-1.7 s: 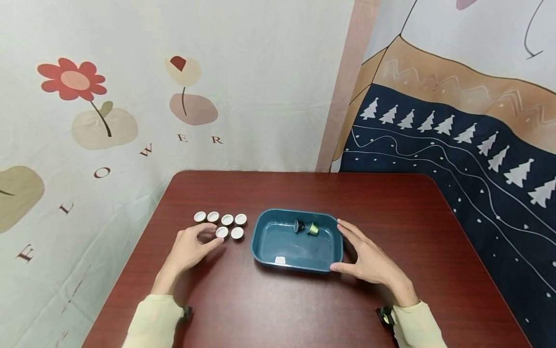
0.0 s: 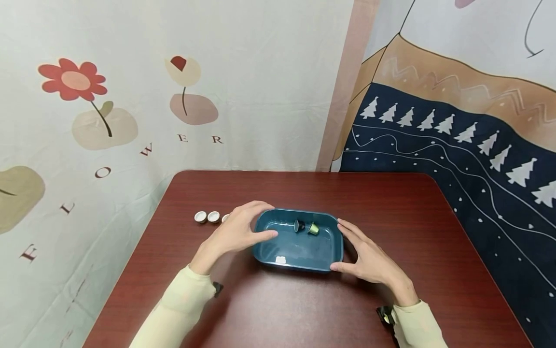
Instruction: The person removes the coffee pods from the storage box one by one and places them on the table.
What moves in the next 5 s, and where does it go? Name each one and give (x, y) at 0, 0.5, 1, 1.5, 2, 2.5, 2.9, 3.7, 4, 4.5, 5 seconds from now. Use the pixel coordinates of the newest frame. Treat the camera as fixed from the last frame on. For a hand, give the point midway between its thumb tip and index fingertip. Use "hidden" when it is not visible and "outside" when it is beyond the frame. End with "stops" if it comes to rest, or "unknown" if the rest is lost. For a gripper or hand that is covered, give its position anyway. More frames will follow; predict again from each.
black coffee pod with white lid: (300, 226) (300, 226) (300, 226) (300, 226) (299, 226) (297, 230) (295, 232) (290, 225) (284, 223) (268, 222) (250, 219)
left hand: (268, 222) (283, 223) (294, 226) (301, 228) (298, 231) (293, 235) (289, 236) (286, 228) (279, 227) (264, 225) (246, 222)

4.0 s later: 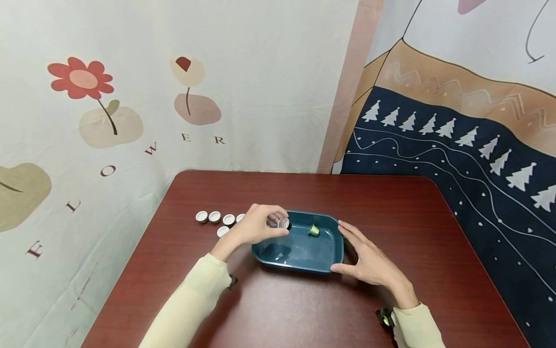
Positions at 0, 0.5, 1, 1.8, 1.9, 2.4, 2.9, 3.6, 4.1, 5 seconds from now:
black coffee pod with white lid: (285, 223) (269, 222) (252, 219) (220, 223) (216, 223) (206, 227) (207, 232) stops
left hand: (280, 227) (265, 224) (247, 221) (216, 223) (212, 223) (200, 226) (201, 232) stops

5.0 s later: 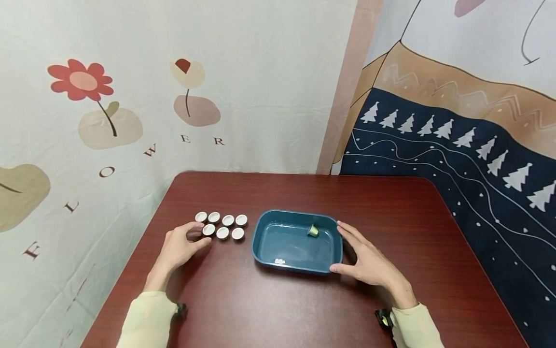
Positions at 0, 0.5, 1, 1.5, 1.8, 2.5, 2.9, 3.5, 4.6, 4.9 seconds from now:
left hand: (199, 233) (200, 223) (219, 217) (251, 216) (266, 217) (289, 221) (299, 224) (310, 233) (307, 239) (305, 239)

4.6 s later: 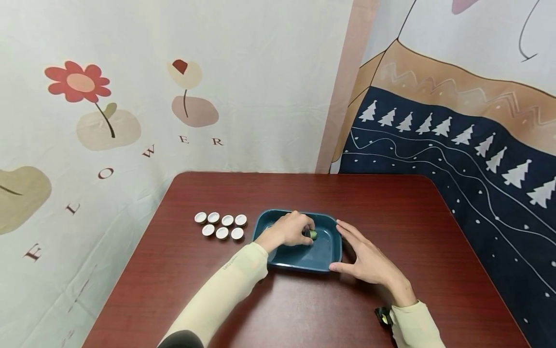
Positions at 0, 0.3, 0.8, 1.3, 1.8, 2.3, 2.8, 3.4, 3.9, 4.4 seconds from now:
green coffee pod with white lid: (311, 233) (309, 233) (301, 225) (288, 221) (264, 218) (243, 217) (221, 217) (195, 218) (184, 222) (189, 228)
left hand: (306, 239) (304, 238) (299, 231) (283, 223) (260, 220) (238, 219) (216, 217) (191, 218) (179, 222) (184, 227)

